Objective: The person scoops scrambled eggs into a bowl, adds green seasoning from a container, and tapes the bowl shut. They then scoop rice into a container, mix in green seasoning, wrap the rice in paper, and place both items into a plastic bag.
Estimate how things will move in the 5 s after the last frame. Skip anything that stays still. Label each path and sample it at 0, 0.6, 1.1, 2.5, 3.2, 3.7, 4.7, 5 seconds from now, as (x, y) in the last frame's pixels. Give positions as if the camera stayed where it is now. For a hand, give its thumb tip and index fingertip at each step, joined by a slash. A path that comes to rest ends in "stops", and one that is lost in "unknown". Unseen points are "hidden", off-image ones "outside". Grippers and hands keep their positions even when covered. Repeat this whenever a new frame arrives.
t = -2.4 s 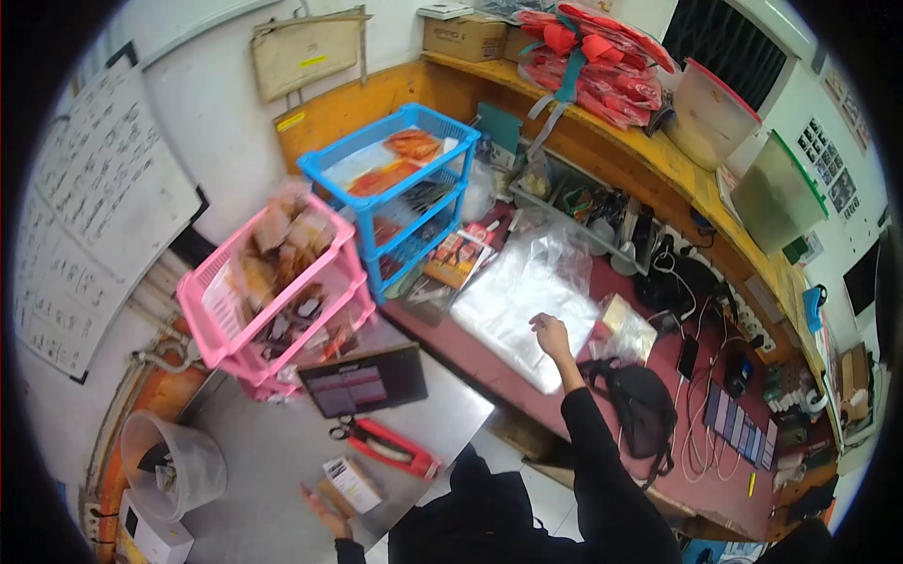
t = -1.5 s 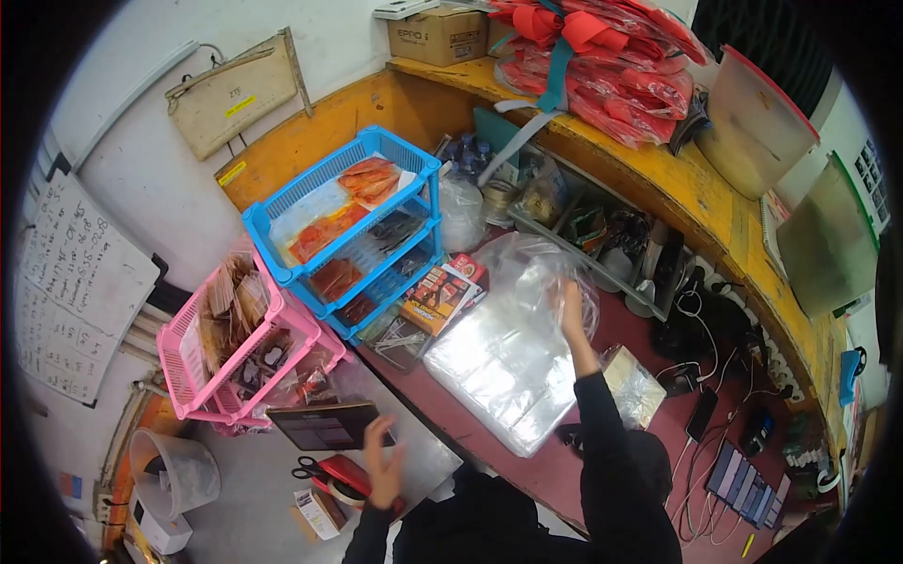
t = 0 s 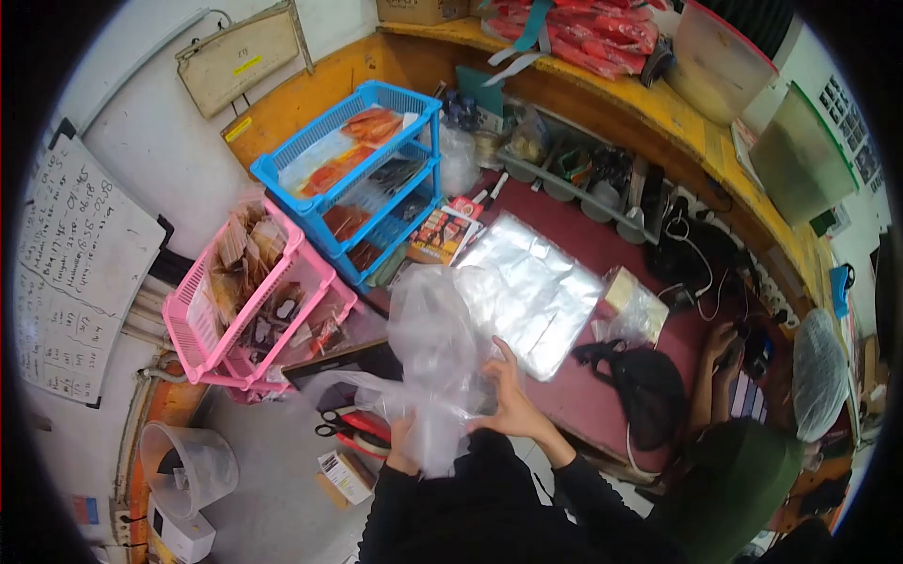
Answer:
clear plastic carrier bag: (430, 369) (353, 498) (360, 510) (278, 485) outside outside outside outside
left hand: (418, 405)/(435, 396) (363, 496)/(361, 483) (342, 501)/(340, 496) (267, 529)/(285, 513) outside outside outside outside
right hand: (469, 416)/(481, 364) (535, 400)/(539, 391) (512, 387)/(513, 383) (544, 266)/(554, 241) outside outside outside (333, 555)/(338, 557)

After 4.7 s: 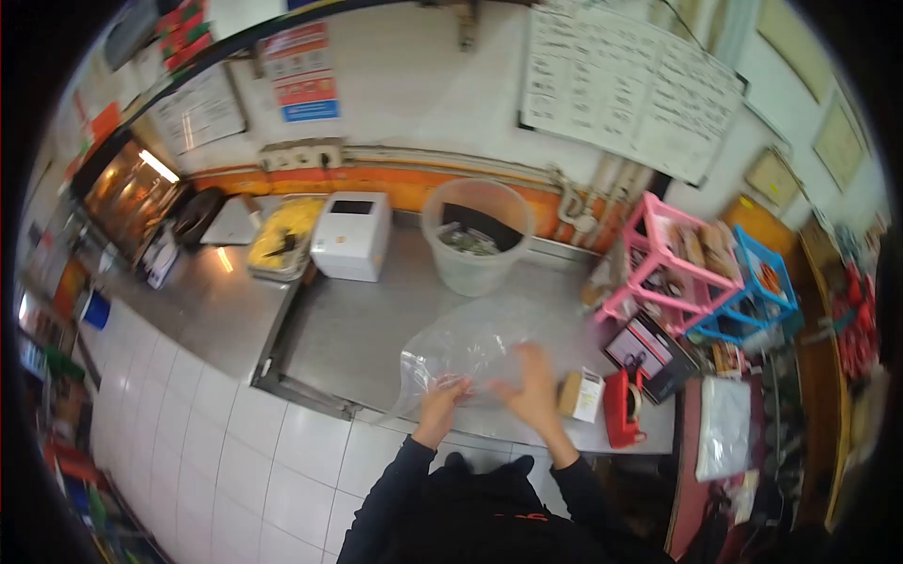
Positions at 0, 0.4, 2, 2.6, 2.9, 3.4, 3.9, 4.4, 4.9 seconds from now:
clear plastic carrier bag: (454, 360) (500, 422) (571, 312) (635, 326) (637, 338) (563, 404) (574, 389) (656, 338) (712, 372)
small brown food box with white label: (581, 395) (581, 395) (567, 349) (648, 312) (645, 315) (573, 373) (591, 375) (605, 370) (575, 385)
left hand: (461, 381)/(456, 371) (427, 395)/(409, 404) (596, 381)/(623, 374) (588, 365)/(590, 362) (590, 330)/(596, 325) (559, 360)/(562, 347) (563, 347)/(569, 341) (629, 302)/(645, 272) (702, 342)/(714, 331)
right hand: (495, 384)/(511, 351) (574, 423)/(581, 427) (567, 367)/(575, 341) (647, 326)/(663, 330) (644, 322)/(659, 320) (543, 391)/(556, 365) (558, 433)/(566, 414) (685, 403)/(682, 382) (773, 420)/(778, 406)

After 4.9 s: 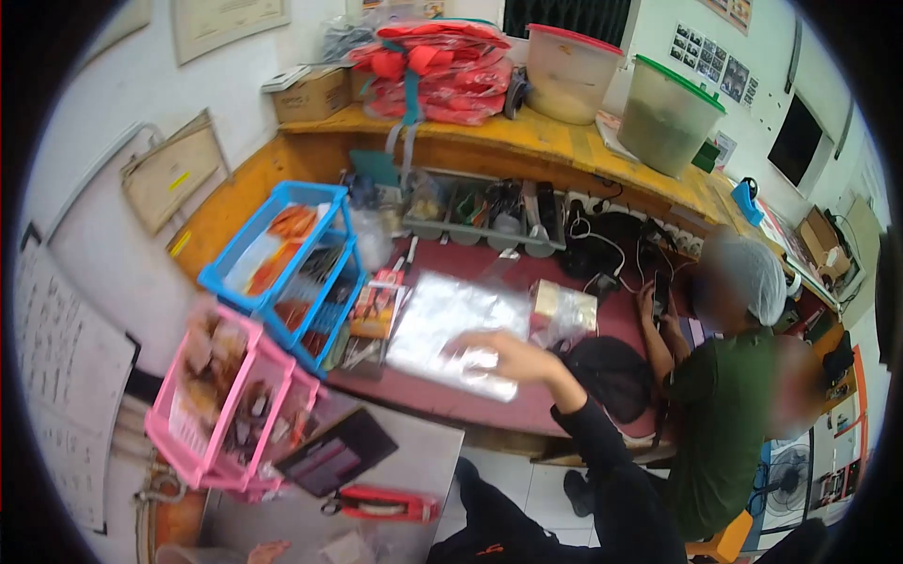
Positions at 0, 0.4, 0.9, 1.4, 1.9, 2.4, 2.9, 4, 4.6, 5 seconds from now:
clear plastic carrier bag: (339, 547) (329, 549) (319, 551) (309, 553) outside outside outside outside (339, 561) outside
small brown food box with white label: (343, 548) (343, 548) (343, 548) (343, 548) (343, 548) (343, 548) (343, 548) hidden outside outside

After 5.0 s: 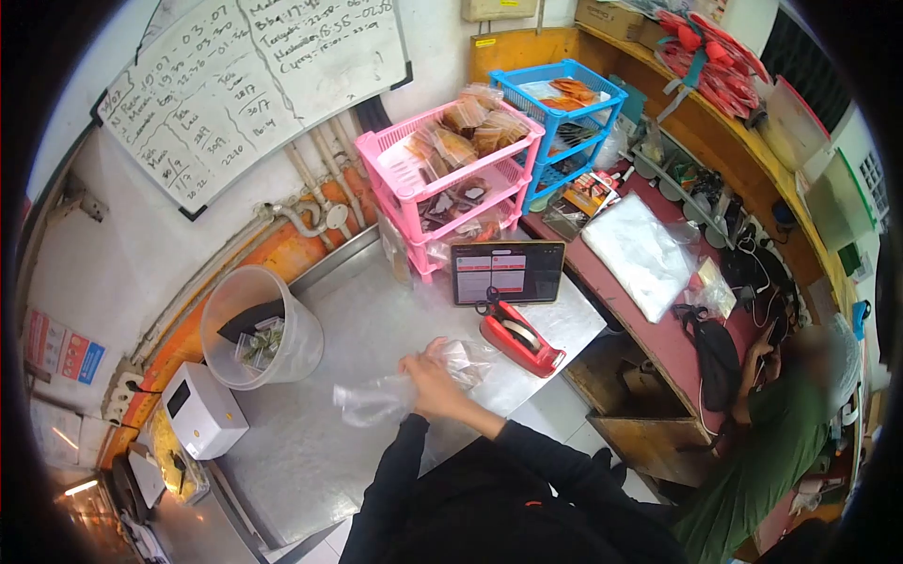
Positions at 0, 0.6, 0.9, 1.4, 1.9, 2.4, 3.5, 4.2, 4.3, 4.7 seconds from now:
clear plastic carrier bag: (420, 381) (416, 283) (490, 340) (453, 354) (393, 341) (403, 349) (410, 353) (413, 349) stops
small brown food box with white label: (463, 364) (441, 318) (519, 296) (472, 398) (425, 362) (433, 366) (442, 372) (442, 379) stops
small white cable tie: hidden hidden hidden hidden hidden (593, 167) (443, 354) stops
left hand: (462, 382)/(455, 367) (404, 255)/(429, 256) (467, 309)/(468, 295) (458, 381)/(467, 365) (403, 353)/(398, 360) (412, 364)/(413, 370) (431, 360)/(420, 356) (435, 356)/(431, 367) stops
right hand: (424, 394)/(406, 363) (464, 343)/(437, 389) (531, 348)/(521, 288) (511, 278)/(496, 280) (559, 201)/(559, 203) (592, 188)/(590, 187) (445, 363)/(445, 360) (450, 350)/(446, 349) stops

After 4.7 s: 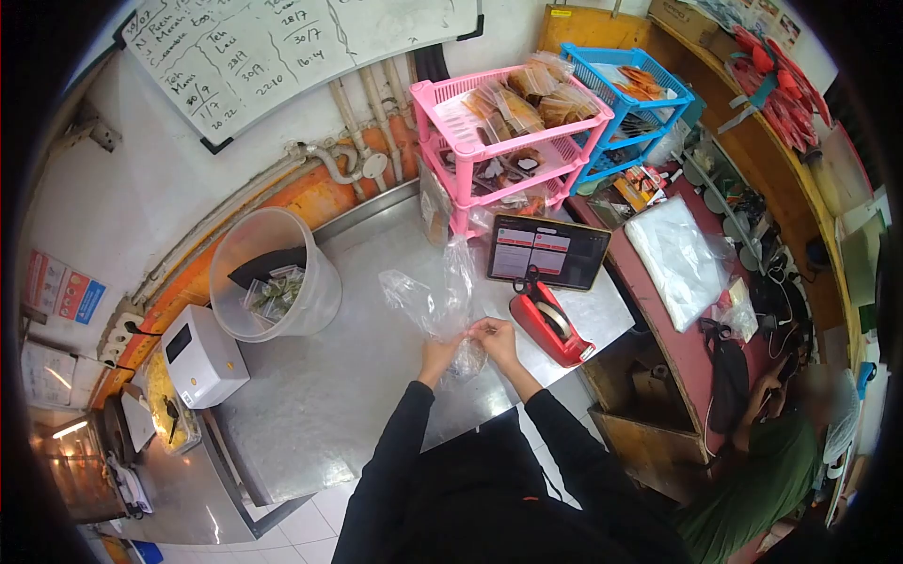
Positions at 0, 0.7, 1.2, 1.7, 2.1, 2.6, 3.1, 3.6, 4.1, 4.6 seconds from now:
clear plastic carrier bag: (446, 319) (447, 317) (494, 349) (479, 378) (486, 373) (486, 377) (487, 377) (512, 505) outside outside
small brown food box with white label: (466, 357) (465, 359) (457, 342) (470, 344) (471, 343) (472, 341) (469, 338) (494, 471) outside outside
strip of clear tape: hidden hidden hidden (598, 356) (567, 375) (615, 329) (563, 416) hidden hidden hidden
strip of clear tape: hidden hidden hidden hidden hidden (593, 353) (585, 505) outside outside outside
left hand: (465, 332)/(454, 335) (465, 338)/(452, 327) (479, 358)/(479, 337) (473, 374)/(480, 365) (479, 374)/(484, 362) (482, 371)/(482, 363) (471, 373)/(479, 361) (513, 525)/(536, 512) outside outside
right hand: (472, 327)/(471, 327) (483, 327)/(479, 324) (574, 328)/(576, 323) (603, 358)/(600, 362) (571, 372)/(568, 373) (599, 355)/(613, 324) (554, 425)/(565, 412) outside/(555, 561) outside outside

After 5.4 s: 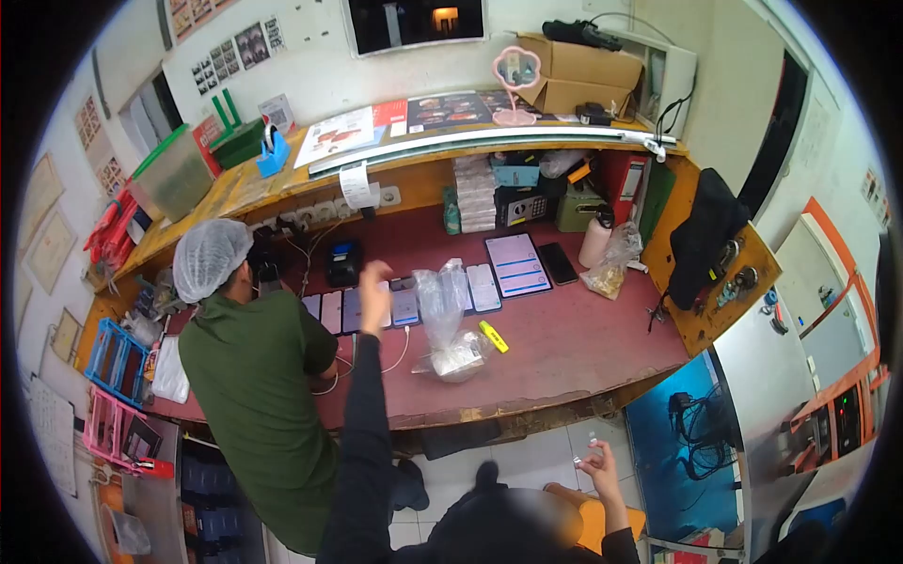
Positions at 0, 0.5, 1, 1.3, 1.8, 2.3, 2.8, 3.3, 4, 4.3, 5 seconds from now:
clear plastic carrier bag: (449, 331) (449, 331) (449, 331) (442, 341) (443, 365) (441, 373) stops
white printed receipt: (358, 186) (354, 173) (506, 347) (436, 344) (459, 368) (473, 363) (474, 367) (471, 365) (471, 366) stops
strip of clear tape: (593, 440) (567, 397) (582, 374) (577, 377) (547, 351) (522, 345) (479, 345) hidden hidden hidden hidden
strip of clear tape: (578, 462) (555, 419) (573, 397) (570, 391) (541, 371) (518, 366) (476, 356) (476, 354) (476, 352) (483, 355) hidden
left hand: (387, 286)/(390, 270) (363, 173)/(337, 176) (480, 330)/(500, 326) (442, 344)/(455, 328) (463, 362)/(447, 335) (477, 375)/(469, 349) (474, 377)/(465, 347) (472, 375)/(466, 353) (470, 379)/(459, 353) (470, 378)/(457, 354) (463, 372)/(458, 356)
right hand: (579, 466)/(590, 448) (559, 422)/(567, 405) (575, 398)/(582, 382) (570, 392)/(576, 377) (546, 374)/(550, 358) (522, 368)/(525, 352) (475, 355)/(487, 340) (490, 352)/(495, 340) (473, 351)/(485, 338) (477, 359)/(491, 346) (454, 350)/(460, 349)

